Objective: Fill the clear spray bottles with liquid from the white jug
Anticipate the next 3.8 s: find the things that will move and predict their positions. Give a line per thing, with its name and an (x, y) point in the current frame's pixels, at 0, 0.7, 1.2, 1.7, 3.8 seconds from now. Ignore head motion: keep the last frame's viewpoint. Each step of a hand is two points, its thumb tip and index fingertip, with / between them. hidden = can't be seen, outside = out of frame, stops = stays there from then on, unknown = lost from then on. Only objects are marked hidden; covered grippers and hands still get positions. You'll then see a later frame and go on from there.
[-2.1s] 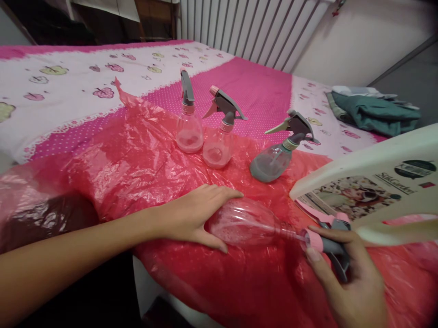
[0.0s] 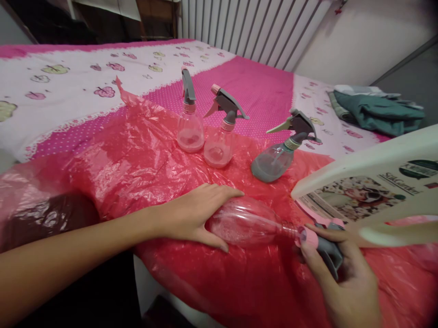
gray and pink spray head with dip tube: (327, 243) (353, 246) (385, 257) (354, 252) (367, 253)
right hand: (299, 240)/(305, 232) (309, 246)/(323, 237) (324, 254)/(343, 242) (325, 254)/(327, 245) (325, 251)/(332, 241)

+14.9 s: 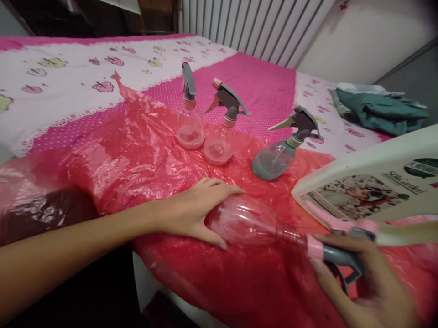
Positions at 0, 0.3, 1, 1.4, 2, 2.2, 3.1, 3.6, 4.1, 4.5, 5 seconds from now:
gray and pink spray head with dip tube: (342, 251) (341, 253) (348, 251) (346, 250) (350, 256) (347, 255) (339, 253) (351, 251) (347, 255) (347, 255) (353, 255)

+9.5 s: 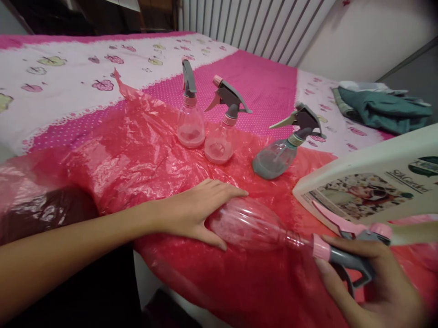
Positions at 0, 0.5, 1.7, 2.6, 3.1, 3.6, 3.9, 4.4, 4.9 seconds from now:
clear pink plastic bottle: (248, 225) (249, 224) (249, 220) stops
gray and pink spray head with dip tube: (351, 253) (356, 258) (372, 265) (372, 263) (383, 262) (364, 253) (362, 253) stops
left hand: (230, 251)/(250, 199) (232, 251)/(248, 198) (232, 246)/(246, 194) (233, 248)/(244, 189) (234, 249)/(245, 192) stops
right hand: (317, 255)/(322, 249) (319, 255)/(325, 248) (315, 261)/(325, 249) (316, 262)/(331, 248) (322, 256)/(340, 246) (323, 254)/(333, 249) (320, 254)/(331, 248) stops

